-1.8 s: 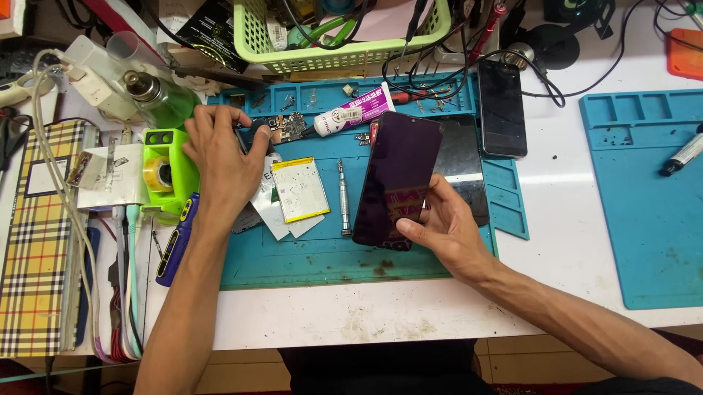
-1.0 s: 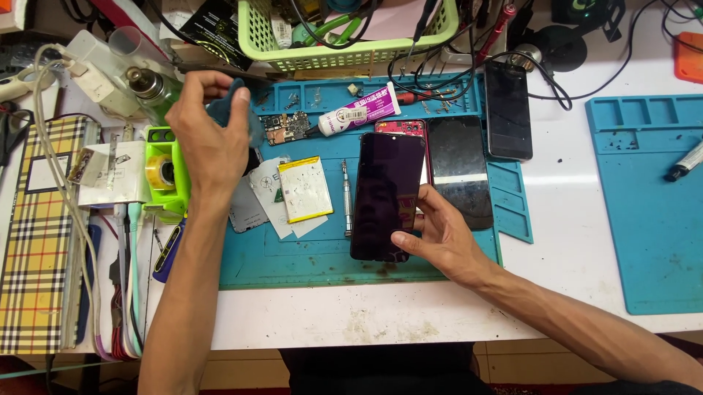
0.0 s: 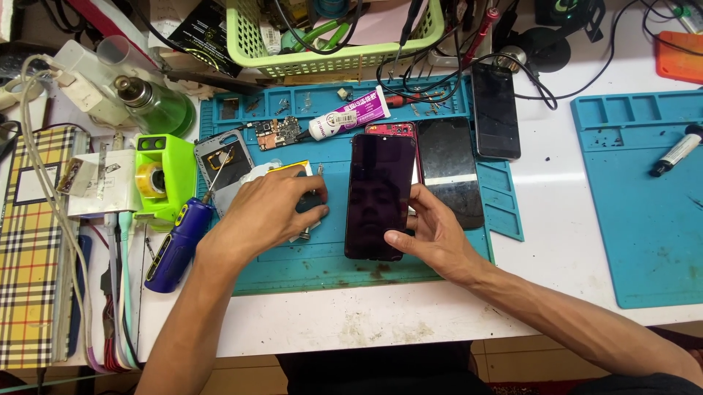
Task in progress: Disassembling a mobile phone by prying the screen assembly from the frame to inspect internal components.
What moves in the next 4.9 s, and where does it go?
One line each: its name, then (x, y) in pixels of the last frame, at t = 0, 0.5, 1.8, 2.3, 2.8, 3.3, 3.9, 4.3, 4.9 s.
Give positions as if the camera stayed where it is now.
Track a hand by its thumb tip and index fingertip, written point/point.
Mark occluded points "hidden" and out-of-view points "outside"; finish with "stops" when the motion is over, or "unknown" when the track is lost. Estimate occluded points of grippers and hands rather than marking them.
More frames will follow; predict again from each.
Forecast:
black phone screen assembly: (379, 197) (377, 203) (388, 198) (387, 199) (386, 204) (388, 204) (394, 205) stops
flat metal pry tool with dark blue grip: (309, 204) (277, 199) (288, 242) (295, 233) (310, 194) (314, 188) (306, 217) (328, 225) (332, 227)
silver precision screwdriver: (313, 208) (277, 225) (314, 212) (304, 188) hidden hidden (302, 177) stops
white phone battery with yellow edges: (288, 171) hidden (255, 193) stops
thin translucent plastic pry cards: (264, 172) (297, 219) (284, 173) stops
left hand: (321, 210)/(325, 196) (295, 197)/(299, 192) (312, 211)/(311, 209) (307, 187)/(293, 198) (306, 170)/(304, 162) (310, 189)/(304, 178) (331, 199)/(334, 195) (352, 225)/(346, 245) (355, 227)/(350, 247)
right hand: (384, 231)/(389, 204) (385, 239)/(391, 216) (389, 233)/(394, 199) (386, 234)/(391, 201) (387, 239)/(388, 199) (389, 238)/(389, 188) (396, 238)/(392, 181) (396, 234)/(394, 174) (396, 235)/(394, 174)

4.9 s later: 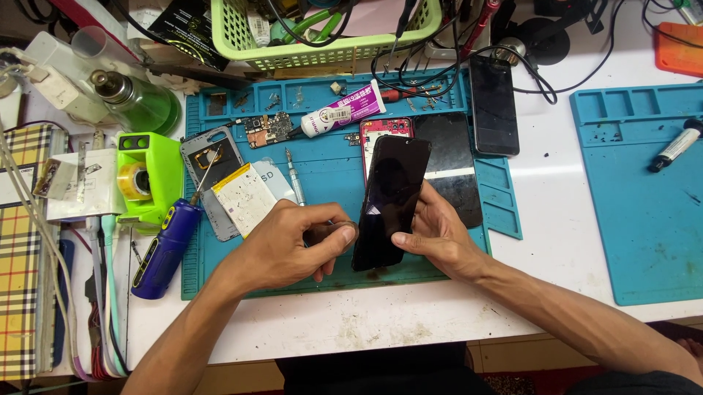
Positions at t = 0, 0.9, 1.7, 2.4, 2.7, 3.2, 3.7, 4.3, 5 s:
flat metal pry tool with dark blue grip: (327, 232) (329, 222) (334, 216) (339, 217) (339, 219) (338, 224) (335, 225) (337, 221) (335, 219)
left hand: (351, 232)/(347, 252) (342, 215)/(340, 229) (337, 213)/(341, 228) (346, 207)/(349, 223) (346, 207)/(351, 222) (348, 207)/(353, 222) (343, 211)/(344, 228) (348, 207)/(350, 227) (345, 202)/(350, 220)
right hand: (393, 237)/(391, 173) (392, 236)/(399, 170) (390, 226)/(393, 177) (392, 229)/(399, 168) (393, 229)/(398, 170) (391, 231)/(395, 174) (386, 239)/(381, 191) (386, 238)/(379, 195) (382, 245)/(370, 197)

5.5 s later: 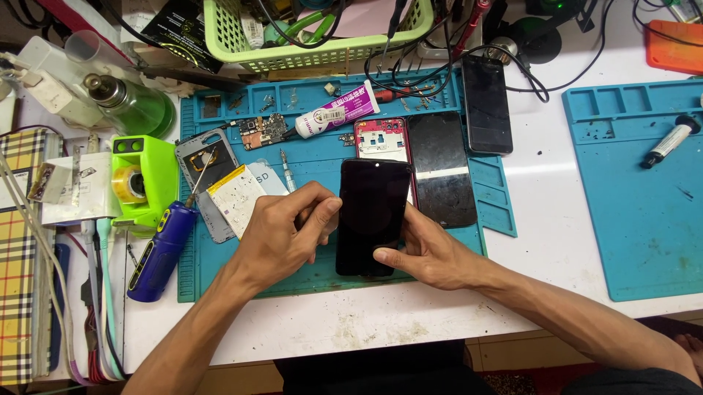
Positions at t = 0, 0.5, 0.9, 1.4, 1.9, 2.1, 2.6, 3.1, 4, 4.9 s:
black phone screen assembly: (373, 216) (370, 221) (367, 225) (369, 221) (376, 211) (377, 211) (375, 216) (367, 225) (374, 225) (357, 226)
flat metal pry tool with dark blue grip: (327, 221) (327, 223) (324, 224) (326, 220) (329, 203) (330, 201) (329, 206) (312, 213) (308, 225) (299, 224)
left hand: (335, 200)/(340, 221) (334, 200)/(338, 221) (329, 203)/(333, 221) (330, 196)/(336, 216) (334, 198)/(336, 219) (334, 197)/(340, 216) (330, 197)/(336, 214) (327, 196)/(335, 213) (329, 212)/(333, 221) (324, 207)/(326, 214)
right hand: (379, 250)/(365, 206) (377, 253)/(363, 217) (380, 258)/(361, 215) (378, 253)/(360, 210) (381, 244)/(366, 196) (380, 244)/(366, 194) (382, 250)/(363, 209) (379, 260)/(361, 222) (394, 235)/(376, 220) (375, 210)/(356, 195)

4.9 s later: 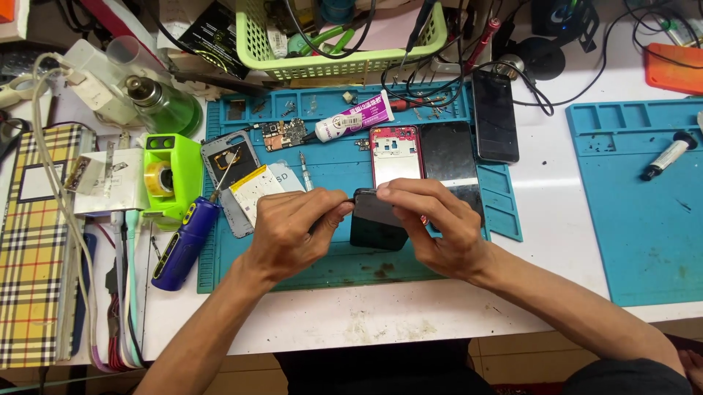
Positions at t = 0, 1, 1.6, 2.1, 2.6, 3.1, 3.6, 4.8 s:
black phone screen assembly: (379, 219) (379, 226) (377, 228) (377, 230) (376, 229) (377, 233) (375, 244) (379, 247)
flat metal pry tool with dark blue grip: (325, 217) (345, 207) (346, 212) (349, 220) (350, 228) (355, 233) hidden hidden
left hand: (348, 202)/(350, 209) (340, 206)/(342, 213) (342, 211)/(343, 217) (343, 216)/(345, 223) (339, 219)/(347, 226) (347, 227)/(350, 232) (360, 250)/(346, 245) (338, 259)/(343, 254)
right hand: (396, 206)/(380, 191) (395, 212)/(377, 203) (396, 216)/(378, 208) (397, 220)/(376, 216) (397, 224)/(378, 220) (402, 232)/(385, 227) (407, 232)/(391, 238) (399, 246)/(393, 245)

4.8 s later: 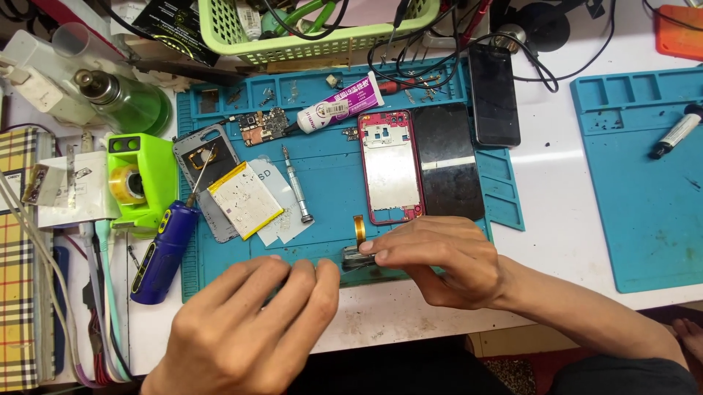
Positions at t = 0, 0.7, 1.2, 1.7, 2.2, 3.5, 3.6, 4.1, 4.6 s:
black phone screen assembly: (366, 257) (364, 255) (363, 253) (363, 254) (363, 254) (367, 238) (369, 229) (361, 227) (363, 232)
flat metal pry tool with dark blue grip: hidden (294, 288) (293, 283) (285, 275) (290, 280) (279, 258) (279, 257) (282, 253) (279, 245)
left hand: (317, 284)/(324, 272) (341, 275)/(339, 271) (344, 279)/(345, 269) (330, 273)/(334, 267) (337, 268)/(335, 266) (328, 248)/(330, 250) (326, 243)/(330, 243) (332, 239)/(333, 241) (324, 238)/(329, 237)
right hand: (389, 254)/(381, 255) (394, 269)/(374, 263) (402, 259)/(374, 261) (407, 253)/(378, 257) (405, 251)/(377, 253) (420, 239)/(385, 229) (422, 225)/(387, 220) (400, 230)/(371, 223) (380, 237)/(376, 230)

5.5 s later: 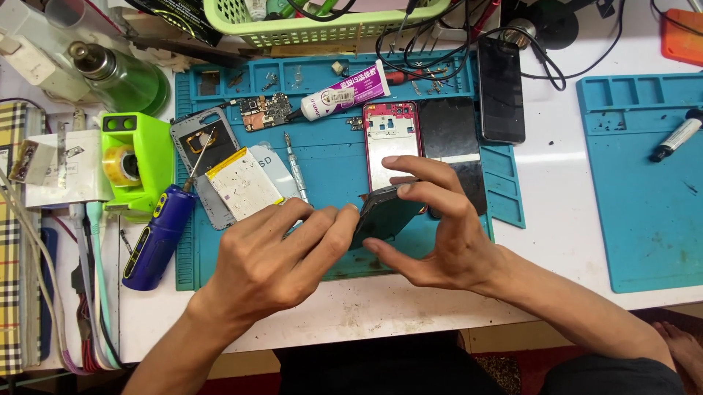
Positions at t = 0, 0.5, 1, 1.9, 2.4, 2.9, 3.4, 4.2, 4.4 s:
black phone screen assembly: (387, 215) (387, 216) (391, 208) (405, 192) (404, 190) (405, 187) (407, 187) (413, 193) (411, 194)
flat metal pry tool with dark blue grip: hidden hidden (352, 215) (365, 221) (366, 219) (367, 216) (366, 212) (359, 217) (358, 218)
left hand: (347, 221)/(352, 211) (349, 224)/(355, 214) (343, 219)/(333, 226) (360, 225)/(354, 229) (362, 228)/(354, 229) (363, 225)/(354, 227) (366, 228)/(356, 227) (372, 226)/(361, 224) (372, 228)/(361, 224)
right hand: (369, 245)/(404, 194) (370, 239)/(393, 202) (376, 227)/(409, 176) (386, 209)/(427, 156) (386, 206)/(429, 151) (384, 204)/(426, 151) (383, 204)/(426, 151) (387, 210)/(429, 169) (387, 211)/(429, 173)

